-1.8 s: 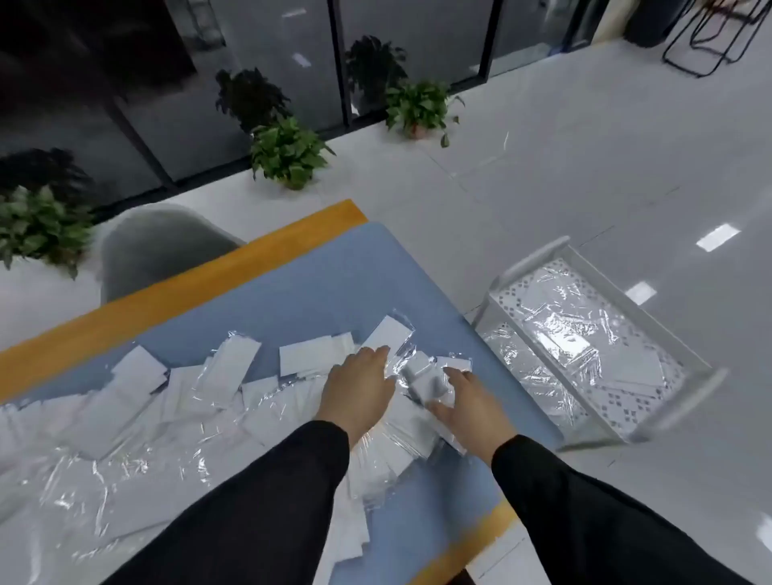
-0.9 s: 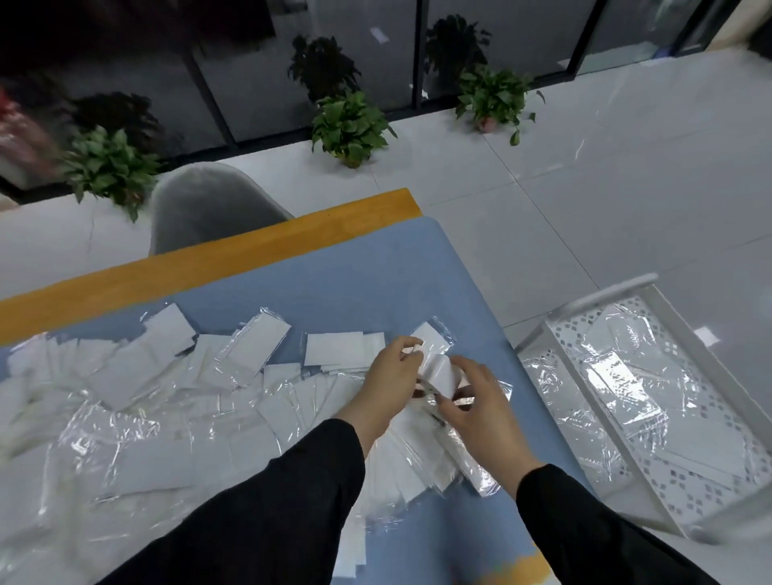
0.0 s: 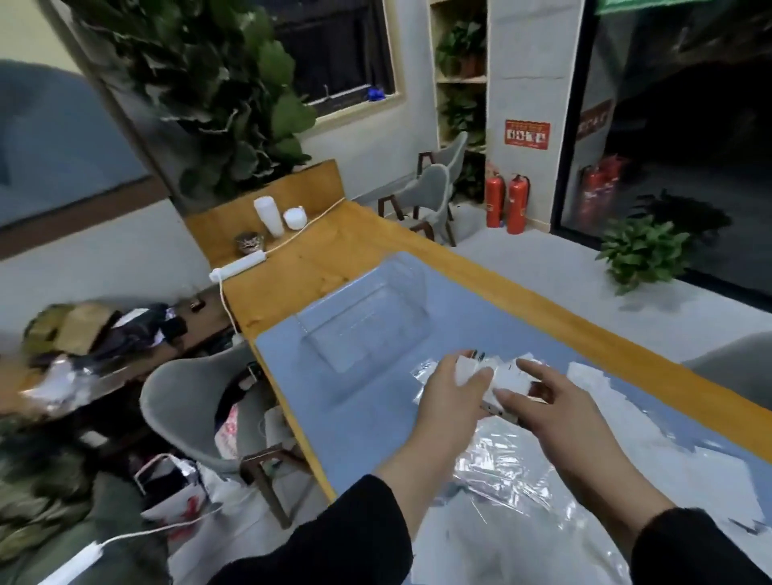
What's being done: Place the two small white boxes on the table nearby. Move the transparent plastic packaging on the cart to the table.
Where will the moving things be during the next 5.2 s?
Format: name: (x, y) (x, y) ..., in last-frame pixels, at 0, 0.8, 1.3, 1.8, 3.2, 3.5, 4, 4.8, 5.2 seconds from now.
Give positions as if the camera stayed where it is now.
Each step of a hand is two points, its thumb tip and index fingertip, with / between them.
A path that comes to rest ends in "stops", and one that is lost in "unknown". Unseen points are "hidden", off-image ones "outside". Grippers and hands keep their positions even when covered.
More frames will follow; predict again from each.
small white charger cube: (468, 370) (253, 276) (268, 283) (273, 283) hidden hidden hidden hidden hidden
small white charger cube: (509, 382) (302, 263) (297, 283) (285, 282) hidden hidden hidden hidden hidden
left hand: (487, 372)/(485, 356) (250, 271)/(255, 276) (268, 284)/(267, 289) (266, 277)/(270, 285) outside outside outside unknown
right hand: (496, 391)/(509, 360) (302, 260)/(302, 252) (296, 282)/(304, 282) (284, 278)/(294, 281) outside outside outside unknown

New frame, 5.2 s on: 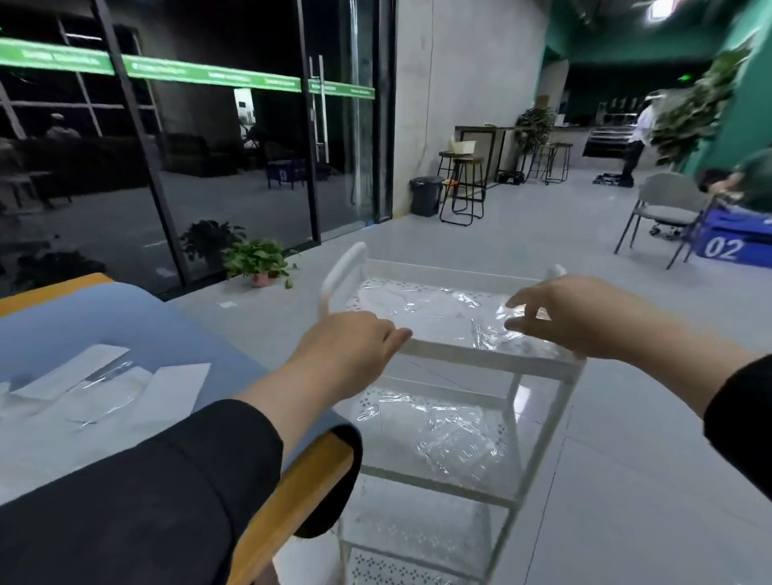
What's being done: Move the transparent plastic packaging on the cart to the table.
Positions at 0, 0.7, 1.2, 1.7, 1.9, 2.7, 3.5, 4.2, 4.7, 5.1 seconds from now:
bunch of clear plastic packets with white inserts: (440, 315) (440, 315) (523, 306) (532, 292) (532, 287) (534, 272) (433, 222) (404, 226) (401, 230) (386, 226)
left hand: (405, 321)/(375, 356) (493, 336)/(470, 317) (532, 346)/(486, 299) (519, 289)/(496, 257) (516, 271)/(488, 248) (560, 236)/(527, 253) (423, 207)/(416, 199) (399, 216)/(390, 208) (393, 220)/(383, 214) (377, 214)/(366, 215)
right hand: (504, 325)/(505, 309) (524, 332)/(555, 306) (523, 336)/(535, 291) (532, 321)/(520, 277) (534, 315)/(522, 275) (511, 294)/(513, 237) (482, 321)/(519, 321) (445, 314)/(474, 295) (440, 322)/(471, 311) (446, 313)/(473, 305)

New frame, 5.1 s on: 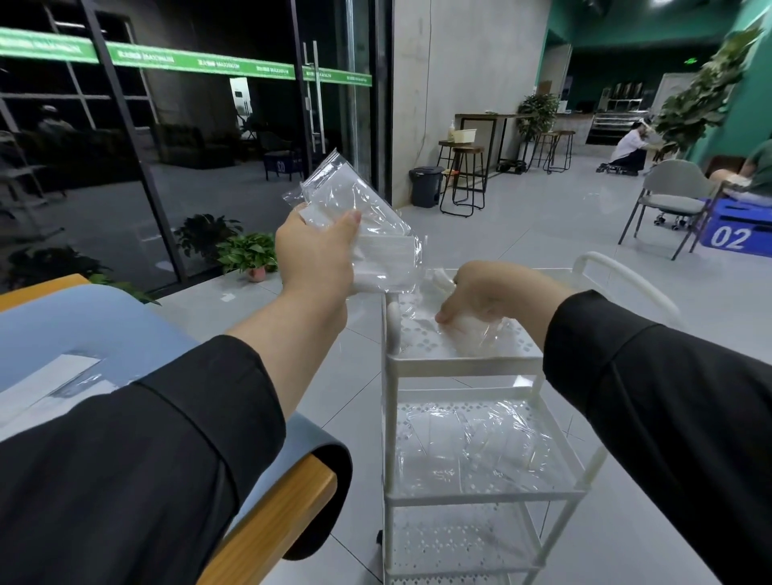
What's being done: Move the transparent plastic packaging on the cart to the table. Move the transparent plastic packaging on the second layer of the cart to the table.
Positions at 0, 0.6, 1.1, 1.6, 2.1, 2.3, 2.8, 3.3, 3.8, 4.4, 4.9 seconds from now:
bunch of clear plastic packets with white inserts: (365, 227) (170, 255) outside outside hidden hidden hidden hidden hidden hidden hidden
left hand: (357, 213)/(344, 213) (133, 203)/(161, 231) unknown
right hand: (437, 319)/(466, 309) (180, 280)/(212, 240) outside outside (500, 540)/(490, 541) (559, 518)/(550, 501) (501, 457)/(521, 450) (486, 466)/(507, 447) (485, 430)/(517, 418) (463, 428)/(487, 401) (454, 446)/(465, 408)

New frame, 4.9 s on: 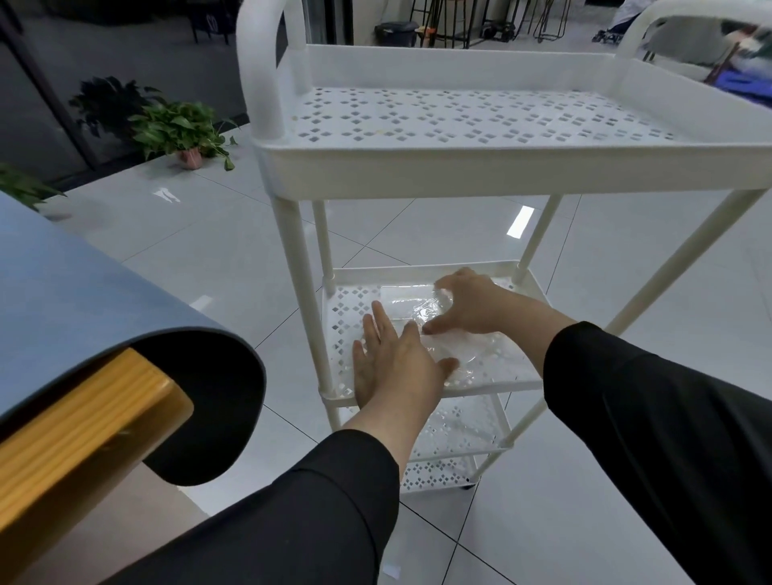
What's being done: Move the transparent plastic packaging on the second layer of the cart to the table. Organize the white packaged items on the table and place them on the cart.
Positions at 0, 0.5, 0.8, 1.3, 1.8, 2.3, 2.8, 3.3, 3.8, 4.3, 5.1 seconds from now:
stack of clear plastic packets with white inserts: (440, 332) (443, 336) (446, 338) (441, 321) (444, 308) (393, 266) (386, 271) (427, 303) (453, 343) hidden hidden
left hand: (453, 353)/(409, 313) (445, 346)/(395, 302) (450, 348)/(391, 297) (446, 337)/(415, 299) (456, 289)/(444, 304) (389, 281)/(392, 283) (380, 287)/(380, 297) (434, 298)/(423, 319) (491, 326)/(514, 348) unknown
right hand: (420, 330)/(435, 286) (417, 327)/(432, 298) (421, 334)/(429, 308) (444, 321)/(454, 314) (453, 284)/(445, 293) (426, 350)/(465, 351) (451, 342)/(472, 347) (474, 303)/(479, 272) (516, 361)/(524, 298) unknown

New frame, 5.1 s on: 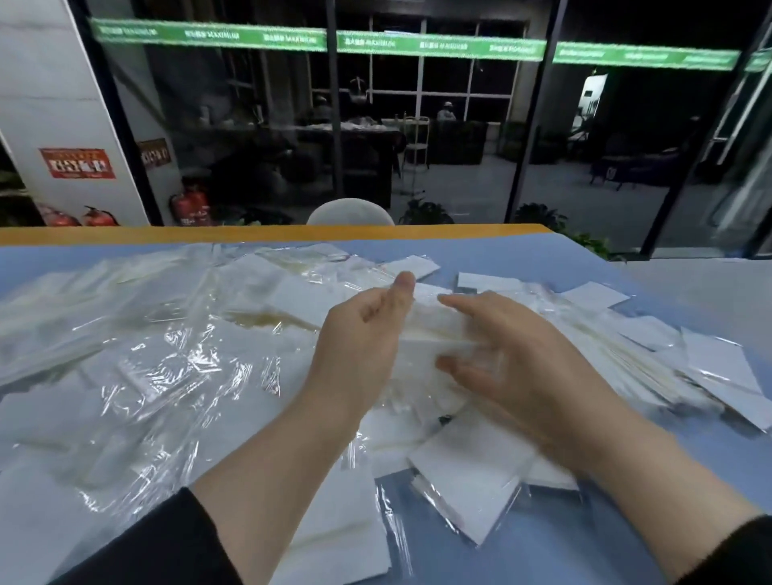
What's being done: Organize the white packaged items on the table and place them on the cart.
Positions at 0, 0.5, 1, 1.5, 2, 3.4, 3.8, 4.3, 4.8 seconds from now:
stack of clear plastic packets with white inserts: (428, 332) (446, 337) (448, 345) (455, 333) (454, 339) (592, 307) (550, 270) (516, 275) (552, 274)
single white packet in clear wrap: (720, 359) (720, 359) (720, 359) (720, 359) (720, 359) (717, 348) (653, 278) (657, 272) (573, 292)
left hand: (401, 268)/(408, 317) (402, 293)/(417, 313) (437, 370)/(455, 313) (444, 306)/(442, 301) (417, 298)/(431, 317) (577, 324)/(583, 323) (536, 298)/(540, 292) (512, 277)/(515, 294) (542, 273)/(555, 274)
right hand: (443, 362)/(438, 297) (450, 355)/(468, 290) (465, 336)/(461, 303) (456, 348)/(463, 303) (467, 356)/(452, 321) outside (662, 293)/(645, 288) (671, 287)/(646, 325) (585, 301)/(599, 351)

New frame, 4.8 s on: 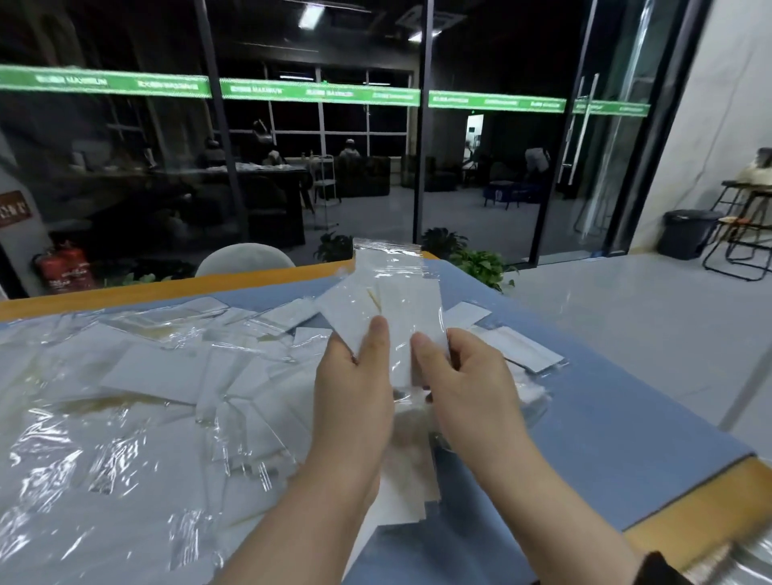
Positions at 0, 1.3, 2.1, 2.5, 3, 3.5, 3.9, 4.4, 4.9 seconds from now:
stack of clear plastic packets with white inserts: (386, 311) (372, 324) (386, 314) (562, 374) (611, 439) (620, 434) (742, 412) outside outside
left hand: (374, 313)/(390, 311) (386, 347)/(375, 334) (406, 317)/(407, 308) (461, 279)/(492, 286) (552, 382)/(573, 392) (599, 428)/(581, 375) (659, 424)/(663, 363) outside outside
right hand: (417, 332)/(437, 376) (509, 357)/(515, 366) (404, 351)/(384, 331) (599, 404)/(559, 339) (610, 468)/(609, 390) (646, 442)/(642, 402) outside outside outside

